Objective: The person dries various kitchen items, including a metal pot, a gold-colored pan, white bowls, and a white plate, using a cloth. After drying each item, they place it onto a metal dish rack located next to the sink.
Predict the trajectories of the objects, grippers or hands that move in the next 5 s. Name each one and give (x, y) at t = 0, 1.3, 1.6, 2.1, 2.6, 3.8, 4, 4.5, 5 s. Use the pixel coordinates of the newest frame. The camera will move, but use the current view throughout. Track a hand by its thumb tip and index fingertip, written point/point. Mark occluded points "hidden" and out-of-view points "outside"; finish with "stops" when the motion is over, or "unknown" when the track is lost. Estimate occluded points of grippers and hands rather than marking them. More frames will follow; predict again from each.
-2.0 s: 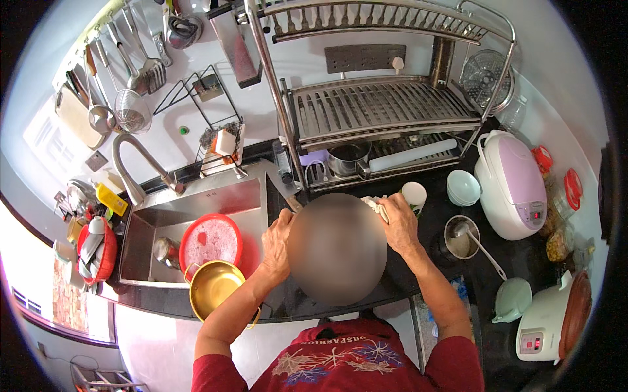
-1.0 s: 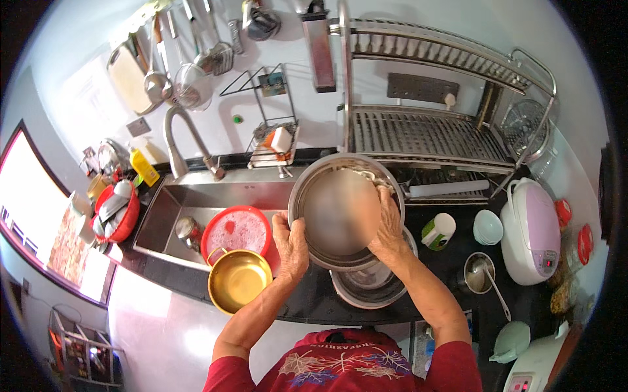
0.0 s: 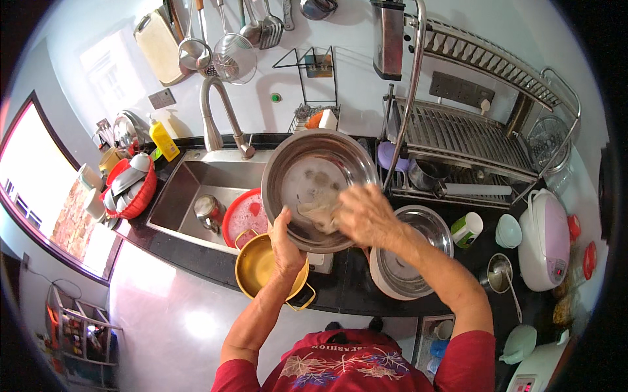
stainless steel bowl with spotted base: (321, 190) (334, 194) (325, 194) (321, 196) (325, 206) (324, 175) (306, 169) (323, 206) (301, 188)
cream dish cloth: (320, 212) (286, 178) (281, 194) (308, 215) (313, 142) (341, 195) (358, 144) (322, 141) (291, 156)
left hand: (281, 210)/(289, 204) (284, 203)/(302, 195) (271, 206)/(289, 195) (274, 209)/(285, 198) (295, 217)/(297, 201) (324, 239)/(317, 225) (310, 210)/(305, 213) (292, 225)/(286, 244) (254, 204)/(274, 194)
right hand: (337, 223)/(341, 216) (295, 199)/(285, 186) (291, 215)/(288, 206) (320, 239)/(309, 225) (318, 163)/(318, 149) (355, 212)/(357, 210) (360, 187)/(368, 155) (332, 153)/(336, 140) (303, 195)/(300, 174)

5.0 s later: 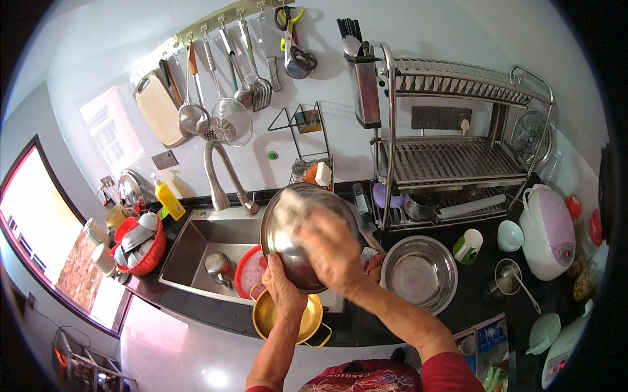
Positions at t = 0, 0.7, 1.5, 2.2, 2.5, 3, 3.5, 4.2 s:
stainless steel bowl with spotted base: (306, 237) (319, 250) (311, 249) (292, 242) (306, 251) (464, 160) (463, 27) (400, 22)
cream dish cloth: (294, 211) (337, 185) (333, 224) (329, 260) (372, 251) (535, 182) (538, 149) (523, 182)
left hand: (267, 255)/(283, 245) (258, 259)/(274, 245) (305, 277)/(299, 266) (247, 257)/(258, 240) (250, 263)/(264, 242) (517, 240)/(493, 172) (488, 54)/(477, 42) (407, 30)/(404, 23)
right hand: (309, 242)/(304, 225) (358, 200)/(349, 195) (299, 233)/(295, 217) (328, 285)/(329, 272) (359, 287)/(376, 259) (478, 214)/(536, 191) (523, 156)/(550, 141) (520, 192)/(532, 177)

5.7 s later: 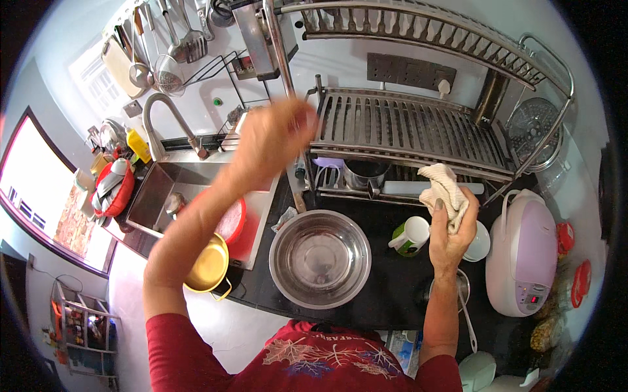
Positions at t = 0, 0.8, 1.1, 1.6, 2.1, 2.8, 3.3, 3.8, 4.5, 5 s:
shiny stainless steel bowl: (320, 259) (314, 245) (297, 219) (244, 200) (214, 201) (217, 200) (220, 204) (224, 213) (225, 197) (223, 223)
cream dish cloth: (443, 193) (358, 208) (313, 192) (228, 221) (204, 223) (192, 191) (208, 216) (225, 172) (219, 239) (226, 187)
left hand: (314, 128)/(309, 115) (284, 221)/(279, 221) (255, 206)/(251, 218) (196, 200)/(196, 193) (183, 221)/(192, 209) (183, 216)/(197, 202) (184, 218)/(201, 208) (203, 225)/(206, 207) (204, 222)/(215, 210) (222, 251)/(236, 246)
right hand: (439, 204)/(455, 185) (359, 232)/(365, 211) (316, 223)/(313, 200) (235, 241)/(229, 229) (222, 232)/(210, 224) (202, 209)/(193, 192) (220, 237)/(207, 217) (232, 181)/(228, 176) (222, 250)/(221, 244) (232, 183)/(217, 162)

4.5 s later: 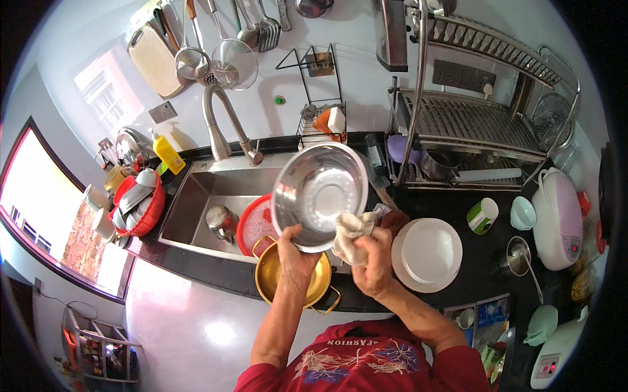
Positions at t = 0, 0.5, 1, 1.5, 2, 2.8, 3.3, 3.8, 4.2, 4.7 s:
shiny stainless steel bowl: (320, 196) (348, 219) (367, 240) (325, 216) (314, 206) (314, 213) (295, 210) (327, 228) (317, 215) (314, 218)
cream dish cloth: (351, 235) (380, 172) (390, 193) (323, 165) (342, 146) (330, 156) (325, 199) (308, 183) (315, 238) (363, 251)
left hand: (299, 226)/(306, 212) (329, 256)/(341, 248) (300, 231)/(306, 215) (333, 224)/(331, 227) (296, 247)/(295, 240) (273, 230)/(279, 216) (257, 213)/(269, 202) (302, 228)/(319, 228) (273, 217)/(294, 204) (264, 212)/(282, 203)
right hand: (353, 248)/(359, 239) (387, 167)/(368, 145) (400, 181)/(373, 161) (346, 189)/(341, 165) (345, 151)/(336, 141) (340, 160)/(331, 152) (335, 231)/(337, 205) (330, 190)/(318, 171) (332, 258)/(324, 248) (366, 260)/(365, 249)

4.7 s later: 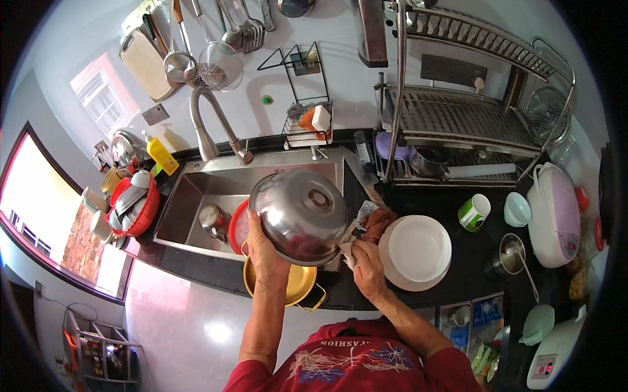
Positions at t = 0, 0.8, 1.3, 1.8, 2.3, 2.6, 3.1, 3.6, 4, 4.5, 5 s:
shiny stainless steel bowl: (298, 216) (441, 187) hidden outside outside outside outside hidden hidden hidden hidden
cream dish cloth: (349, 249) (364, 262) stops
left hand: (249, 210)/(268, 201) (385, 202)/(425, 165) (391, 213)/(396, 213) (350, 204)/(354, 204) (348, 205)/(352, 206) (343, 208)/(348, 209) (358, 222)/(362, 221) (375, 252)/(376, 247) (388, 262)/(378, 246) (394, 265)/(386, 250) (397, 267)/(388, 255)
right hand: (354, 258)/(352, 247) (451, 224)/(500, 211) unknown

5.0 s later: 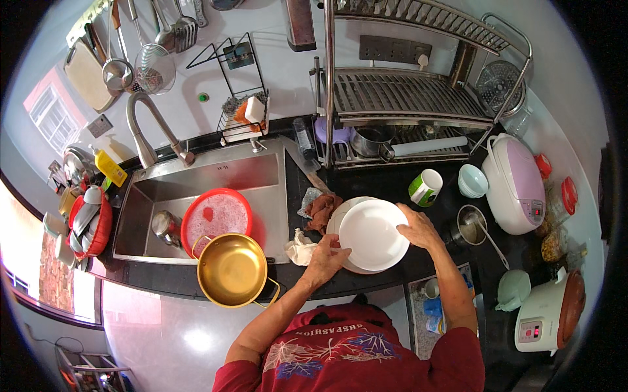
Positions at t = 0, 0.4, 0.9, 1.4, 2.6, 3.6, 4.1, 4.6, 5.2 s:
cream dish cloth: (299, 249) (299, 249) (299, 249) (299, 249) (244, 250) (239, 196) (211, 164) (217, 170) (208, 191)
gold two-handled pan: (233, 269) (233, 269) (233, 269) (233, 270) (256, 215) (266, 224) (218, 213) (214, 213) (224, 207)
left hand: (350, 251)/(339, 240) (358, 249)/(343, 235) (355, 246)/(344, 237) (234, 285)/(217, 261) (267, 246)/(267, 230) (273, 242)/(263, 223) (218, 236)/(207, 233) (194, 224)/(195, 218) (182, 209)/(198, 203)
right hand: (399, 226)/(398, 205) (404, 223)/(401, 208) (400, 224)/(400, 212) (394, 214)/(402, 193) (257, 266)/(244, 249) (240, 197)/(235, 191) (215, 172)/(215, 158) (217, 180)/(219, 167) (213, 206)/(205, 189)

